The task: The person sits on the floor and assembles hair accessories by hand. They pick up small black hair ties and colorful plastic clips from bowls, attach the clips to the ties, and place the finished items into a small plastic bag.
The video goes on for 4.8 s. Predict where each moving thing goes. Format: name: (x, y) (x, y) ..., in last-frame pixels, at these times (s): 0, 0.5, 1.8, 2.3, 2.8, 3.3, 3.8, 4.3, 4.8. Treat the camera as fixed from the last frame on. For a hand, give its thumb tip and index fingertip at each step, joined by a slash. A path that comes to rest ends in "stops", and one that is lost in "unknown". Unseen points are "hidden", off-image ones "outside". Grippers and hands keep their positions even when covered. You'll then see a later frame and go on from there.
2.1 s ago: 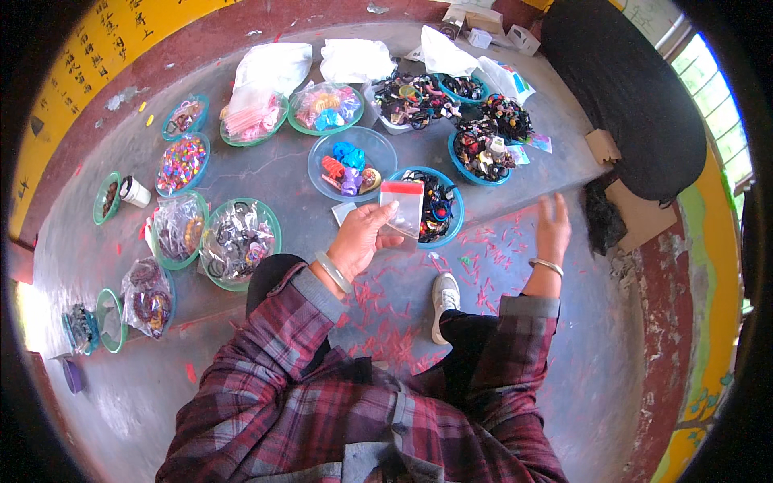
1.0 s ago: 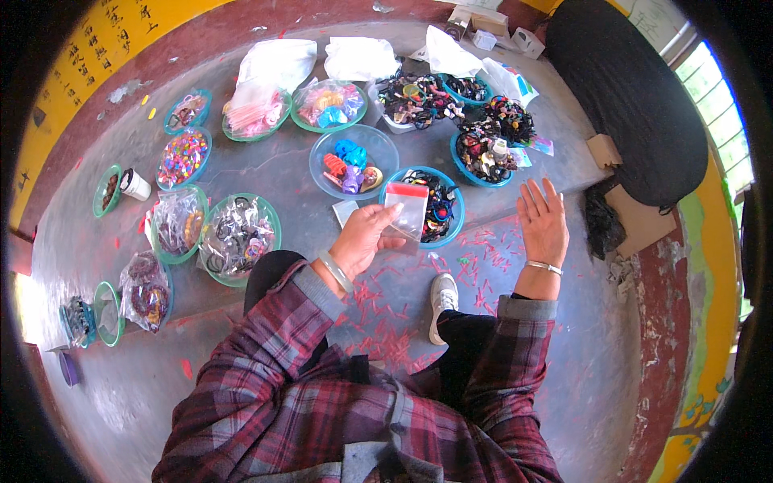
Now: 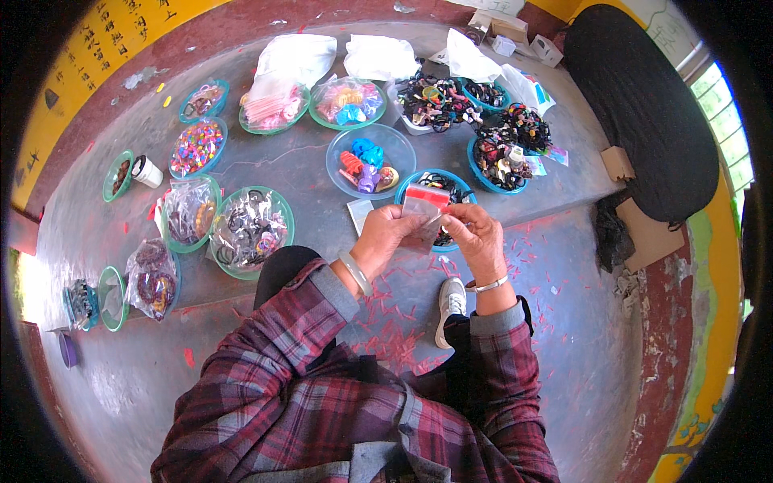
stack of small clear bags with red strips: (423, 214) (424, 213) (373, 209) (364, 224) (352, 218) stops
single small clear bag with red strip: hidden (427, 209) (473, 206) (460, 208) (444, 210) (438, 201) (441, 195) (438, 196) (440, 190)
left hand: (423, 217)/(425, 221) (412, 202)/(426, 213) (370, 202)/(376, 199) (357, 223)/(359, 221) (430, 197)/(431, 201) (416, 191)/(421, 196) (434, 215)/(436, 215) (427, 207)/(429, 207) (431, 208)/(434, 209)
right hand: (443, 218)/(447, 215) (445, 219)/(446, 212) (487, 204)/(483, 202) (478, 209)/(471, 209) (458, 215)/(452, 217) (436, 227)/(432, 227) (438, 224)/(437, 226) (512, 247)/(493, 238) outside

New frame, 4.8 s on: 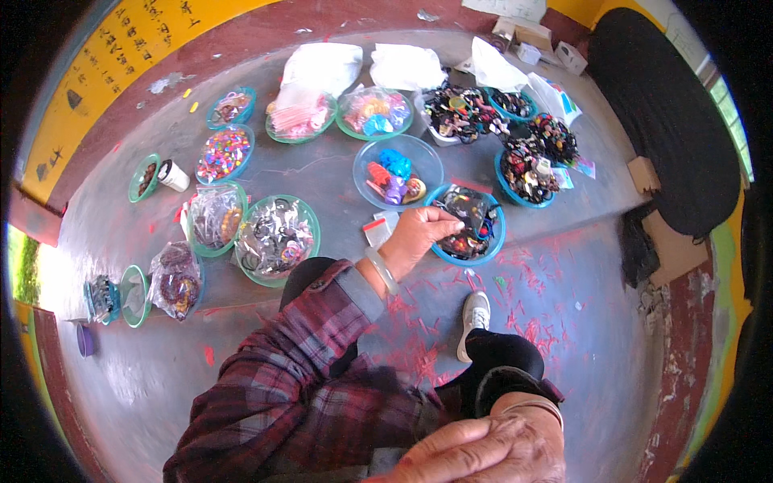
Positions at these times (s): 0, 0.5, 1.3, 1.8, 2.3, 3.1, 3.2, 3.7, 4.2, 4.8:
single small clear bag with red strip: (467, 206) (458, 203) (463, 213) (459, 218) (467, 210) (465, 209) (468, 208) (470, 216) (471, 209) (468, 254)
left hand: (459, 226)/(461, 226) (455, 220)/(457, 219) (458, 222)/(462, 221) (454, 221)/(461, 222) (458, 221)/(460, 219) (459, 223)/(465, 218) (459, 223)/(466, 220) (455, 219)/(458, 216) (450, 218)/(446, 213) (460, 257)/(466, 251)
right hand: outside (484, 233)/(484, 225) (474, 237)/(474, 236) (467, 239)/(466, 238) (475, 235)/(480, 236) (472, 233)/(470, 226) (473, 234)/(472, 225) (472, 236)/(477, 218) (505, 227)/(510, 213) (479, 257)/(480, 242)

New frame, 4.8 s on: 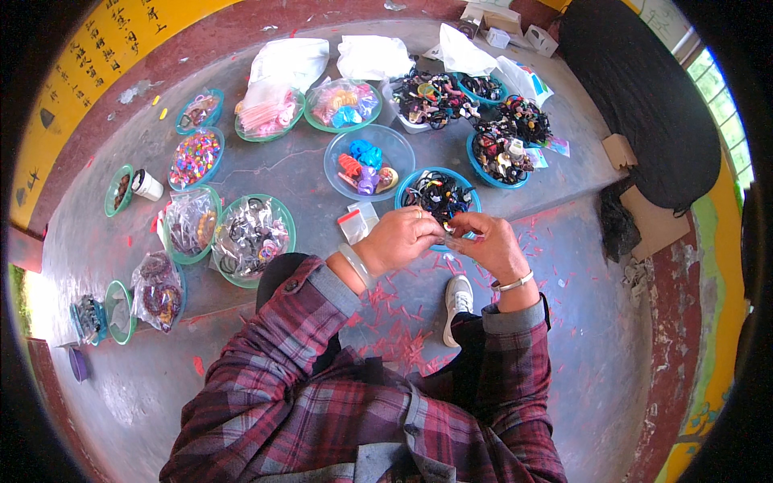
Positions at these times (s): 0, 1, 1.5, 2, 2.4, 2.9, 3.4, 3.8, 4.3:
single small clear bag with red strip: (443, 237) (441, 229) (445, 223) (435, 230) (428, 226) (407, 192) (388, 180) (394, 183) (402, 187)
left hand: (435, 241)/(441, 234) (432, 218)/(436, 222) (431, 211)/(429, 190) (433, 233)/(435, 227) (416, 226)/(423, 221) (399, 188)/(397, 186) (386, 176)/(394, 176) (386, 178)/(393, 180) (393, 180)/(400, 178)
right hand: (455, 239)/(454, 224) (459, 225)/(460, 228) (466, 222)/(471, 223) (444, 236)/(447, 235) (434, 233)/(437, 233) (471, 185)/(471, 180) (444, 190)/(445, 184) (441, 184)/(441, 182) (482, 165)/(476, 157)

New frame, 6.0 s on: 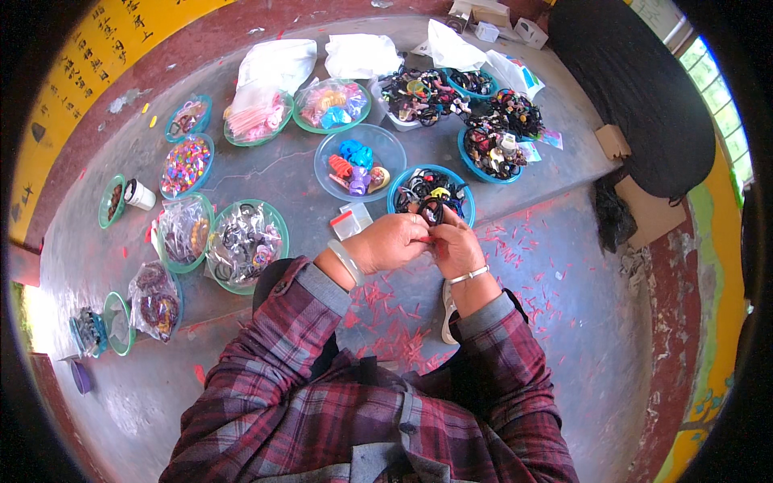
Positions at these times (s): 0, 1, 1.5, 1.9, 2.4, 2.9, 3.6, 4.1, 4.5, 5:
single small clear bag with red strip: (426, 239) (419, 214) (420, 220) (421, 230) (425, 235) (427, 242) (428, 241) (420, 235) (416, 233) (423, 235)
black hair ties with yellow ornament: (434, 211) (477, 218) (451, 209) (433, 222) (434, 227) (434, 240) (435, 237) (435, 231) stops
left hand: (427, 247)/(429, 244) (418, 207)/(425, 207) (412, 213)/(408, 218) (421, 220)/(416, 222) (424, 222)/(425, 225) (424, 233)/(429, 228) (431, 232)/(440, 234) (423, 220)/(432, 226) (421, 218)/(431, 224) (426, 224)/(437, 228)
right hand: (431, 218)/(423, 201) (481, 196)/(475, 194) (446, 215)/(449, 208) (434, 224)/(432, 214) (439, 227)/(439, 220) (439, 238)/(435, 231) (443, 237)/(438, 223) (437, 238)/(437, 216) (443, 232)/(441, 213) (437, 226)/(444, 216)

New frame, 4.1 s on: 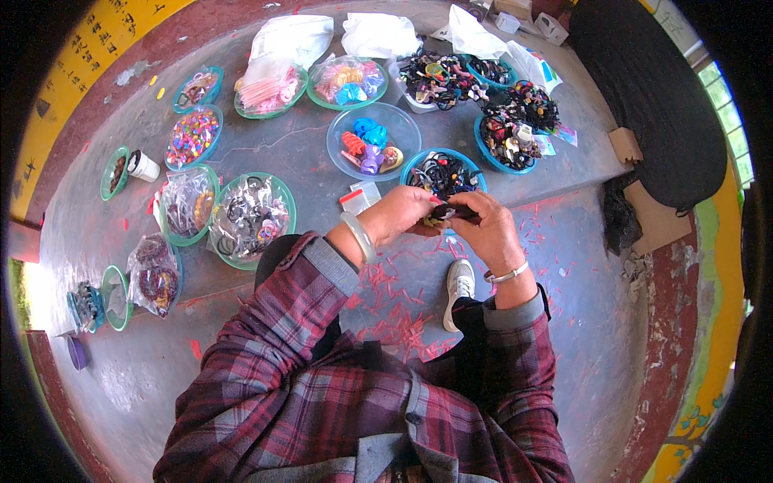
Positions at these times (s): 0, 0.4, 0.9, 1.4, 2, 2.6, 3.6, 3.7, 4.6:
black hair ties with yellow ornament: (451, 215) (450, 209) (451, 215) (450, 219) (441, 229) (442, 213) (436, 215) (436, 215) (440, 221)
left hand: (440, 203)/(447, 211) (438, 201)/(447, 208) (442, 207)/(452, 212) (441, 204)/(450, 210) (446, 208)/(455, 216) (438, 196)/(448, 206) (436, 186)/(451, 193) (437, 185)/(451, 193) (448, 202)/(456, 198)
right hand: (453, 223)/(454, 200) (459, 218)/(458, 198) (453, 210)/(461, 201) (449, 217)/(452, 212) (441, 230)/(444, 221) (454, 214)/(455, 200) (453, 223)/(450, 219) (455, 222)/(454, 219) (449, 217)/(452, 209)

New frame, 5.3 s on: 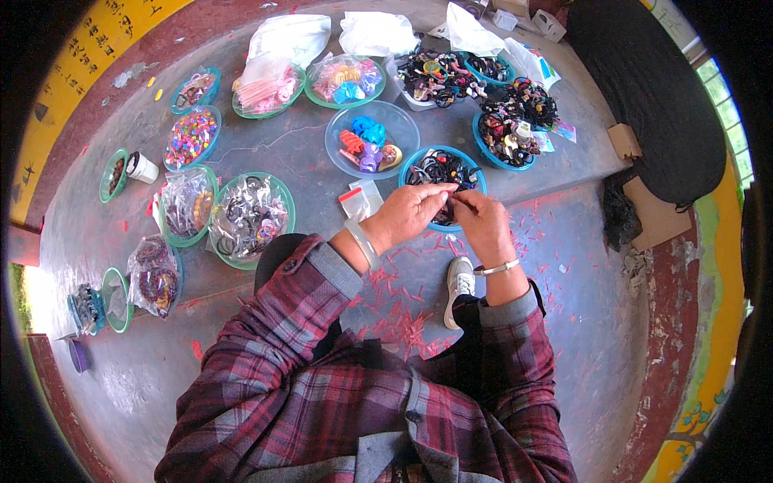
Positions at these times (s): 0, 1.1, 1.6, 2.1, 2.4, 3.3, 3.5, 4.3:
left hand: (444, 196)/(453, 187) (446, 187)/(460, 201) (444, 190)/(452, 199) (447, 200)/(451, 205) (446, 205)/(450, 205) (449, 206)/(453, 208) (450, 213)/(452, 213) (450, 202)/(459, 204)
right hand: (453, 202)/(456, 201) (461, 201)/(458, 199) (458, 202)/(454, 200) (462, 199)/(458, 194) (458, 203)/(457, 196) (457, 202)/(453, 196) (455, 206)/(452, 199) (474, 190)/(467, 188)

